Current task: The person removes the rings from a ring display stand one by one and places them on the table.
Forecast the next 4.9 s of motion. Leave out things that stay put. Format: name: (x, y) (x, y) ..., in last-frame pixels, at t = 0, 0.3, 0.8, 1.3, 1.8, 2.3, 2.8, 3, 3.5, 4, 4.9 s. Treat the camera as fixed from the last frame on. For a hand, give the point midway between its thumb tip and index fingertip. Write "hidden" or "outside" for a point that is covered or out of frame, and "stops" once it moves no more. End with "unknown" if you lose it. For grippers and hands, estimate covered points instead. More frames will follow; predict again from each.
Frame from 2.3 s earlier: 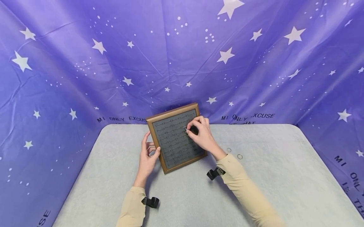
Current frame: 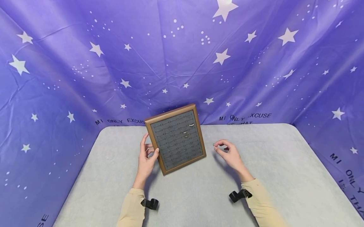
thin silver ring: (214, 147) (221, 148) (229, 149) (233, 149) stops
right hand: (218, 148) (225, 148) (234, 150) (238, 150) (238, 151) (239, 151) (242, 145) (238, 146) (223, 149) (214, 139) (195, 126)

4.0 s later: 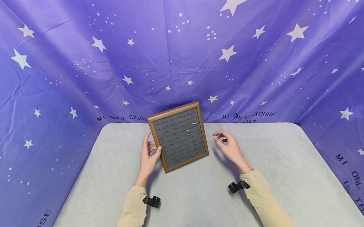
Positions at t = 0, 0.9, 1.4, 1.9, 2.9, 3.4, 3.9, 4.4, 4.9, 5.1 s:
wide silver ring: (195, 123) (195, 123) (194, 124) (196, 125) (211, 136) (219, 141) (230, 145) (237, 148) (243, 149) (244, 148)
right hand: (217, 137) (199, 124) (198, 125) (200, 127) (215, 138) (224, 144) (234, 148) (242, 149) (249, 150) (250, 150)

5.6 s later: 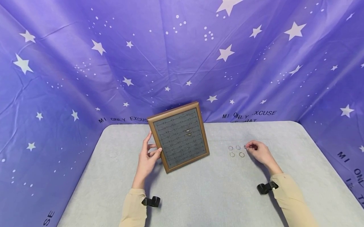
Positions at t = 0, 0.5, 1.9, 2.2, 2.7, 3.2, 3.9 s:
right hand: (251, 149) (251, 148) (228, 141) (221, 139) (208, 135) (196, 132) (191, 133)

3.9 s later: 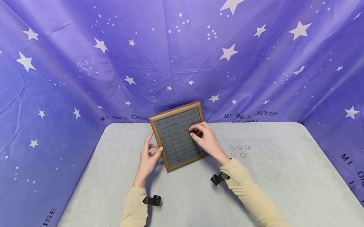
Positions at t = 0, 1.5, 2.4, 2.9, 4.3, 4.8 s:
silver ring: (189, 131) (202, 139) (218, 141) (230, 145) (248, 153) (253, 152)
right hand: (192, 132) (205, 139) (222, 145) (234, 147) (253, 155) (258, 154)

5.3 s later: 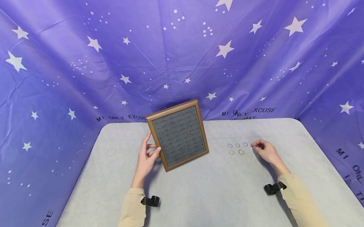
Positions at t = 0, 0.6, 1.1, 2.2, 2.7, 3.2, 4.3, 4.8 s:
gold ring: (188, 132) (188, 132) (188, 132) (188, 132) (188, 132) (189, 132) (193, 137) (202, 143)
right hand: (258, 147) (259, 145) (251, 142) (214, 143) (201, 135) (194, 135) (197, 139) (205, 144)

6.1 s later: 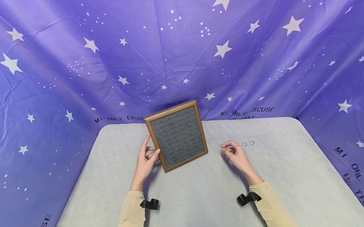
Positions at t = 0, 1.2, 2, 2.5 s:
gold ring: (222, 148) (243, 151) (247, 152) (248, 152)
right hand: (226, 150) (247, 152) (251, 153) (252, 155)

